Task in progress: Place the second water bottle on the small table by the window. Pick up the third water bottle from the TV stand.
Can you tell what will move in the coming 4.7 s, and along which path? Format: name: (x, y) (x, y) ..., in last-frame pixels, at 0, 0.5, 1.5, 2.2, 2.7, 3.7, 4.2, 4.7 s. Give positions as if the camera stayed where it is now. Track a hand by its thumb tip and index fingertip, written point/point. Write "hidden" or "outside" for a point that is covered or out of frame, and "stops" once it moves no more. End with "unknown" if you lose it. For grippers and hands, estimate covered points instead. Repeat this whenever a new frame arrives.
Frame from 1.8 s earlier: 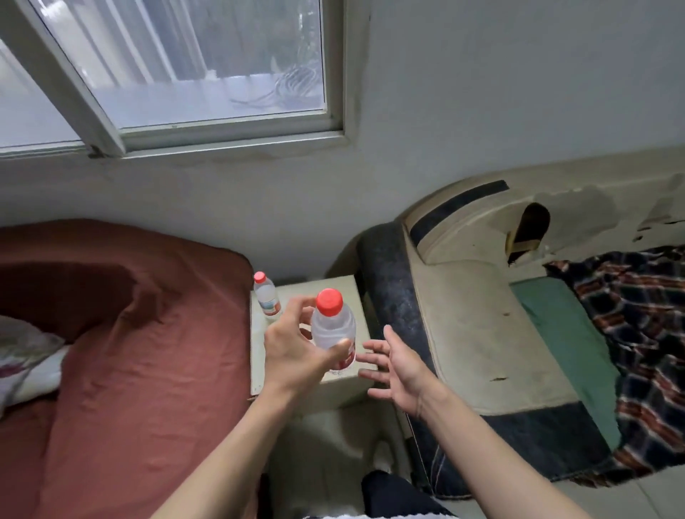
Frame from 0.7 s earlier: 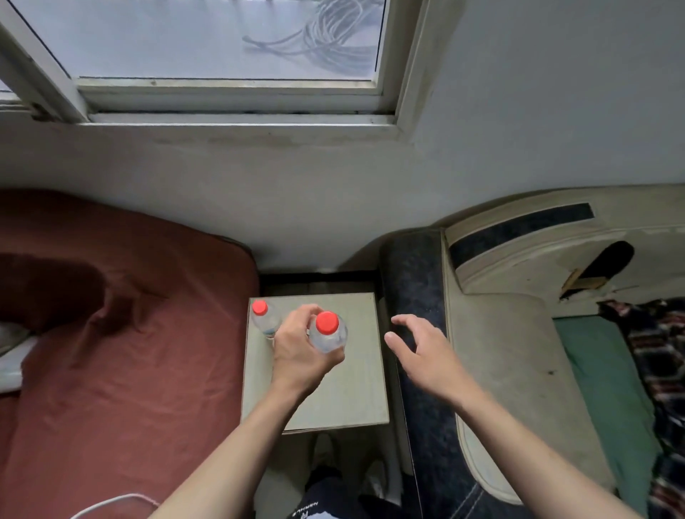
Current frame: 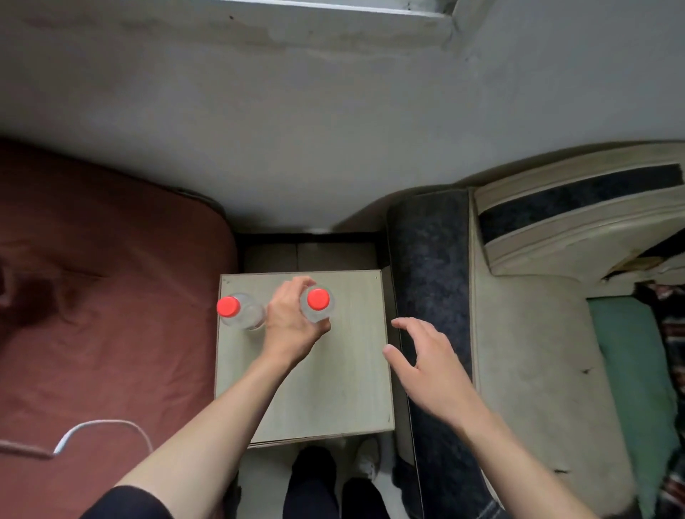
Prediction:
left hand: (326, 322)/(315, 290) (321, 323)/(309, 293) (381, 394)/(360, 305) outside/(362, 461) outside unknown
right hand: (387, 342)/(393, 316) (392, 328)/(397, 301) (598, 432)/(602, 338) outside/(639, 439) outside unknown

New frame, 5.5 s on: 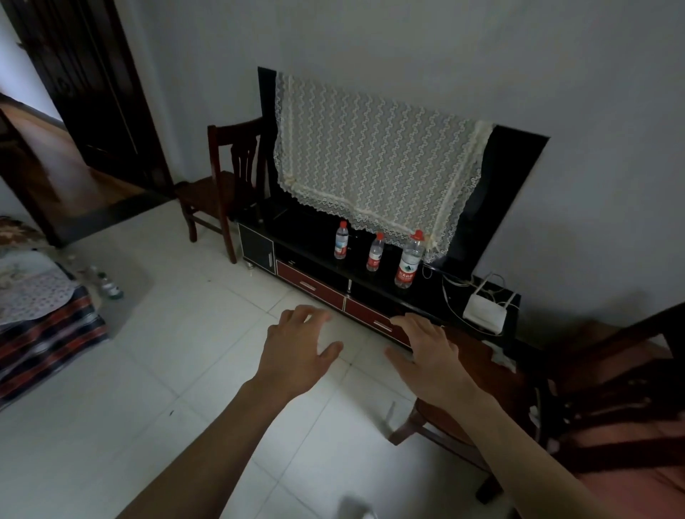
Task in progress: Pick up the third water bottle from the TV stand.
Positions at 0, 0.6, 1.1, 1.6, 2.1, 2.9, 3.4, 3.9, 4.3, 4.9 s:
small red-capped water bottle: (341, 240) (341, 240) (341, 240) (341, 240) (341, 240) (341, 240) (341, 240) (342, 239) (349, 224) (380, 179)
left hand: (339, 340)/(330, 314) (333, 241)/(323, 230) (314, 208)/(311, 201) (315, 192)/(312, 188) (337, 180)/(334, 180) (334, 206)/(336, 204) (338, 232)/(344, 225) (341, 238)/(345, 232) (348, 220)/(351, 213) (379, 170)/(384, 170)
right hand: (386, 343)/(391, 315) (374, 230)/(377, 220) (337, 199)/(345, 195) (342, 188)/(350, 189) (357, 179)/(363, 186) (345, 206)/(356, 208) (344, 233)/(354, 236) (346, 235)/(354, 240) (356, 225)/(363, 232) (393, 197)/(390, 206)

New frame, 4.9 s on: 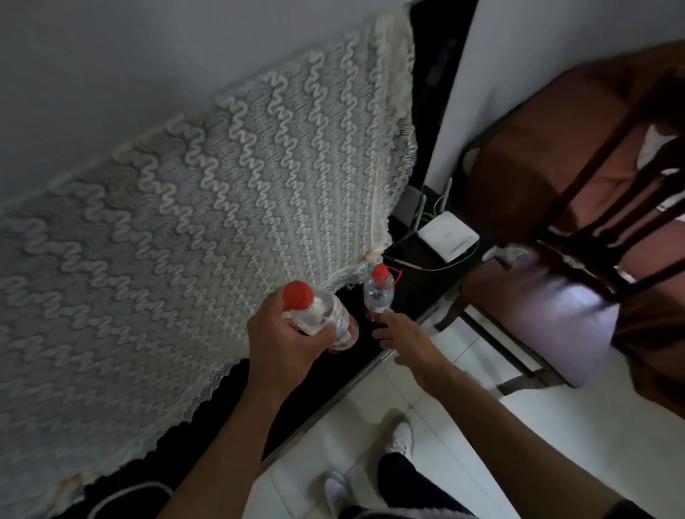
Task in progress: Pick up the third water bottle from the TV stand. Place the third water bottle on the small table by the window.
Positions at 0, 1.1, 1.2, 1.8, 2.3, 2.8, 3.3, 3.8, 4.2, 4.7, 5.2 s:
small red-capped water bottle: (323, 317) outside outside hidden hidden hidden hidden hidden hidden hidden hidden
left hand: (337, 326)/(310, 301) outside outside unknown
right hand: (387, 312)/(379, 318) outside outside unknown

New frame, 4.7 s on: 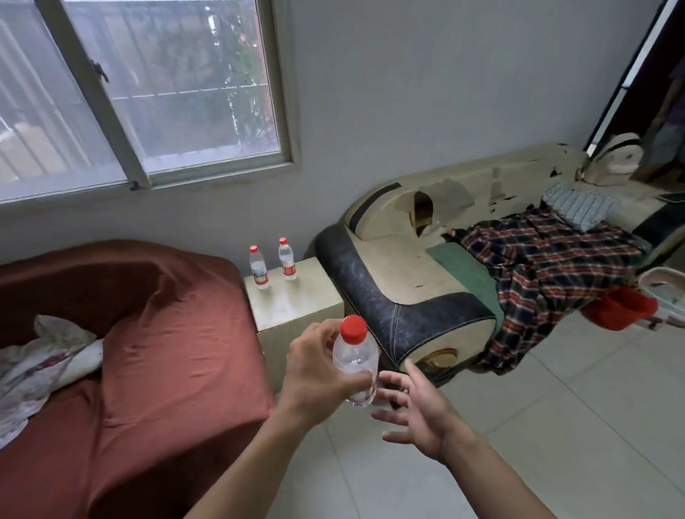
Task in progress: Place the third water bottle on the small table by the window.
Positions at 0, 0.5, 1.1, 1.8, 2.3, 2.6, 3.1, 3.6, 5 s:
small red-capped water bottle: (356, 362) (332, 261) (315, 211) (326, 190) (313, 191) (315, 194) (315, 206) (313, 237) (314, 248)
left hand: (373, 375)/(356, 328) (340, 266)/(331, 246) (323, 212)/(316, 201) (332, 194)/(325, 183) (318, 193)/(311, 184) (320, 198)/(314, 186) (322, 205)/(314, 204) (320, 239)/(311, 233) (305, 202)/(297, 200)
right hand: (406, 361)/(377, 378) (374, 271)/(354, 290) (353, 232)/(339, 248) (349, 212)/(339, 226) (336, 207)/(330, 221) (337, 207)/(331, 220) (340, 201)/(338, 209) (338, 220)/(338, 224) (327, 184)/(329, 185)

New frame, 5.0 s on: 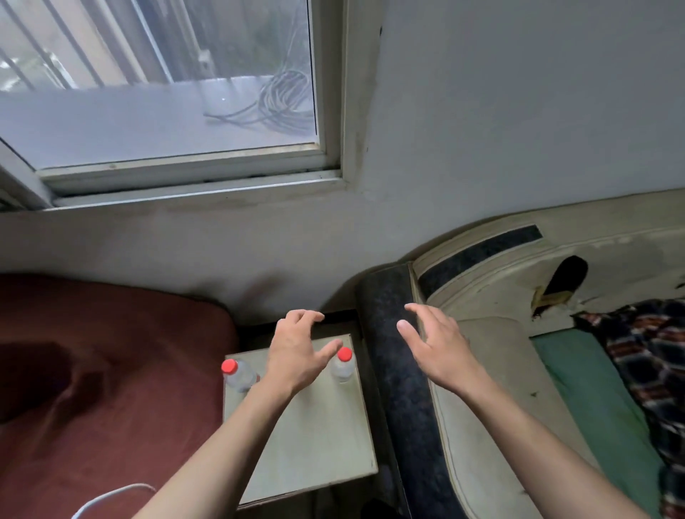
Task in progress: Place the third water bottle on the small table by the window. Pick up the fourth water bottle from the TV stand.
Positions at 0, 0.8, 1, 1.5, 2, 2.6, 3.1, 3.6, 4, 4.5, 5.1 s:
left hand: (338, 340)/(322, 316) (369, 376)/(350, 342) (369, 435)/(344, 399) outside unknown
right hand: (402, 321)/(406, 305) (463, 387)/(465, 349) (459, 423)/(459, 379) outside/(295, 512) outside unknown

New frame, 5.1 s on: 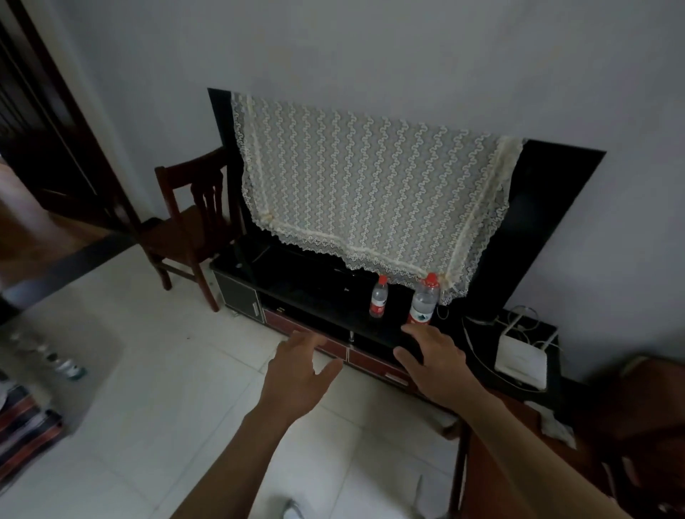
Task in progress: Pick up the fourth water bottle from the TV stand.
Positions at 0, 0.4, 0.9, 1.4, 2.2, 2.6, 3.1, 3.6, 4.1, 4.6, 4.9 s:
small red-capped water bottle: (379, 296) (379, 296) (379, 296) (379, 296) (379, 296) (379, 296) (380, 297) (381, 266) (405, 226) (416, 212) (413, 215)
left hand: (340, 358)/(327, 337) (309, 289)/(302, 277) (329, 254)/(323, 245) (365, 236)/(360, 234) (368, 270)/(371, 265) (376, 291)/(382, 281) (378, 298)/(382, 288) (381, 266)/(386, 253) (405, 221)/(412, 212) (406, 210)/(419, 196) (397, 211)/(418, 199)
right hand: (396, 347)/(402, 325) (355, 284)/(367, 273) (368, 246)/(377, 249) (385, 239)/(395, 242) (379, 269)/(392, 273) (379, 290)/(390, 293) (385, 294)/(394, 299) (398, 269)/(402, 278) (425, 241)/(416, 247) (434, 238)/(424, 245) (417, 250)/(410, 253)

